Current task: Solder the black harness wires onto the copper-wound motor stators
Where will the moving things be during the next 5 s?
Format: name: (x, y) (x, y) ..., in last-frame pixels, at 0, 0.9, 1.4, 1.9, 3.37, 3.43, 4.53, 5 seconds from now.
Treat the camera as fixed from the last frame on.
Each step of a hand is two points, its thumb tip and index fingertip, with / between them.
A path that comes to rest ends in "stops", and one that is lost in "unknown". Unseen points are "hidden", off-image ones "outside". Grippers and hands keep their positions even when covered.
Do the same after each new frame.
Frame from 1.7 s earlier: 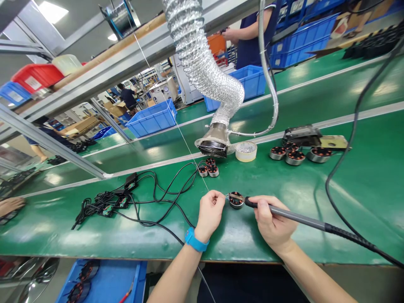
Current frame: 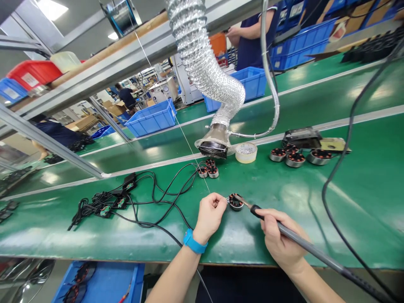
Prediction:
gray soldering iron: (287, 232) (285, 234) (266, 219) (252, 208) (268, 224) (268, 223) (259, 219) (254, 216)
copper-wound motor stator: (235, 202) (235, 202) (235, 202) (236, 201) (251, 213) (251, 212) hidden hidden
black harness cable: (177, 207) (179, 206) (179, 206) (178, 207) (239, 203) (242, 202) hidden hidden
thin silver solder wire: (179, 125) (179, 126) (180, 125) (179, 124) (181, 102) (183, 103) hidden hidden
left hand: (226, 199)/(226, 205) (227, 197)/(227, 204) (227, 198)/(228, 204) (228, 197)/(229, 204) (254, 206)/(238, 214) (254, 207)/(236, 213) unknown

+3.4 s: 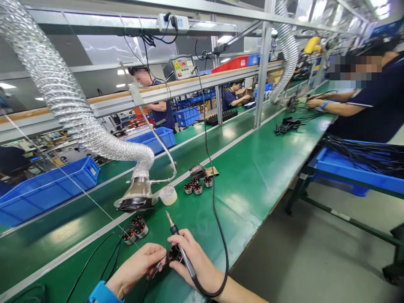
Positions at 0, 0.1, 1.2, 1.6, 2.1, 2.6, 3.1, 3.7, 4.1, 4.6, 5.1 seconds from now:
gray soldering iron: (185, 258) (185, 257) (178, 258) (174, 257) (172, 258) (175, 251) (178, 251) (166, 268) (165, 264) (194, 197) (199, 192)
copper-wound motor stator: (175, 254) (176, 253) hidden hidden hidden (167, 251) (169, 253) (160, 253) (155, 253) (129, 240) (129, 240)
black harness cable: (114, 268) (118, 264) hidden hidden hidden outside outside (98, 276) outside outside outside
thin silver solder wire: (66, 175) (70, 175) hidden hidden hidden (67, 197) stops
right hand: (175, 267)/(168, 242) (174, 268)/(168, 242) (172, 265)/(162, 247) (167, 268)/(156, 249) (170, 267)/(153, 250) (167, 250)/(159, 243) (165, 250)/(158, 244) (160, 271)/(148, 266) (158, 259)/(147, 250) (191, 195)/(187, 188) (192, 194)/(191, 187)

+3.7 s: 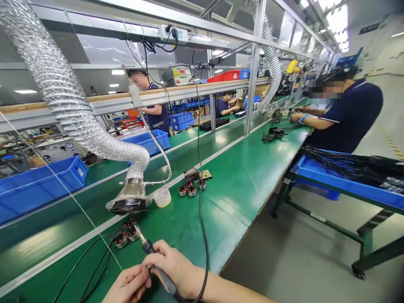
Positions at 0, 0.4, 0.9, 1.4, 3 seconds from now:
gray soldering iron: (160, 270) (160, 265) (189, 198) (193, 194) (167, 256)
copper-wound motor stator: (156, 254) (149, 255) (125, 241) stops
copper-wound motor stator: (192, 191) (192, 191) (190, 192) (188, 193) (156, 256)
black harness cable: (97, 274) outside outside stops
left hand: (150, 267)/(149, 284) (136, 247)/(137, 256) (84, 277)/(86, 254) outside (144, 262)/(142, 273)
right hand: (153, 274)/(142, 268) (152, 261)/(141, 251) (185, 196)/(181, 190) (186, 196)/(185, 189) (156, 261)/(155, 243)

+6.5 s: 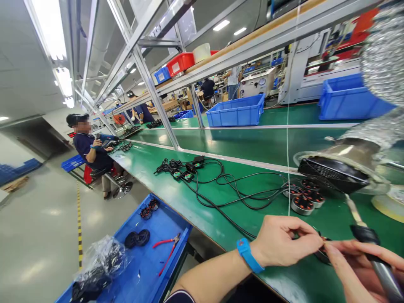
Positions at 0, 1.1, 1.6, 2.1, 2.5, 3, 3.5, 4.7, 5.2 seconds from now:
copper-wound motor stator: (323, 250) hidden (335, 256) stops
left hand: (325, 243)/(323, 244) (326, 262)/(323, 266) (313, 231)/(312, 236) (309, 229)/(310, 234) (310, 229)/(311, 234) (307, 228)/(309, 232) (309, 228)/(309, 233) (312, 229)/(312, 235) (314, 230)/(312, 235)

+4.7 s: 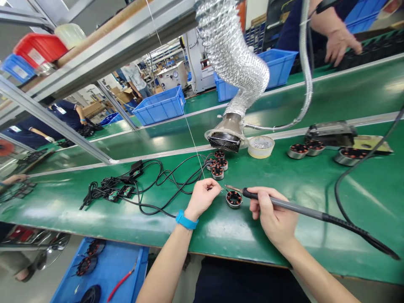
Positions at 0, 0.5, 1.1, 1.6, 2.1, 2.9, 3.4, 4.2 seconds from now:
gray soldering iron: (285, 205) (285, 205) (266, 202) (243, 203) (248, 209) (289, 222) (296, 223) (243, 207)
left hand: (220, 188)/(221, 192) (221, 188)/(221, 192) (221, 188)/(221, 193) (222, 194)/(223, 198) (224, 193)/(223, 198) (225, 194)/(222, 200) stops
right hand: (259, 189)/(248, 191) (258, 190)/(247, 191) (244, 190)/(239, 183) (229, 192)/(221, 180) (233, 196)/(228, 183) (258, 206)/(250, 205) (267, 204)/(257, 203) (231, 195)/(223, 183)

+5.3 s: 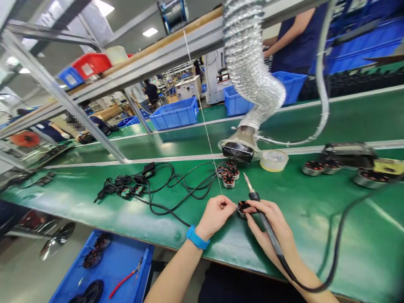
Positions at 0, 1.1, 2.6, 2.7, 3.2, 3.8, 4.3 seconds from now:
gray soldering iron: (268, 227) (312, 256) (270, 225) (260, 219) (282, 232) (293, 240) (282, 236)
copper-wound motor stator: (244, 209) (246, 210) (247, 209) (247, 211) (263, 219) (270, 226) (268, 227)
black harness cable: (170, 211) (175, 211) (175, 212) (174, 213) (172, 215) (221, 225) hidden
left hand: (236, 206)/(235, 209) (242, 208)/(238, 212) (242, 207)/(239, 213) (241, 207)/(239, 213) (241, 214)/(239, 222) (272, 222)/(254, 219) (277, 230)/(248, 224)
right hand: (249, 212)/(247, 200) (285, 231)/(274, 229) (250, 214)/(256, 195) (245, 212)/(250, 191) (260, 221)/(263, 203) (269, 235)/(273, 210) (258, 238)/(266, 210)

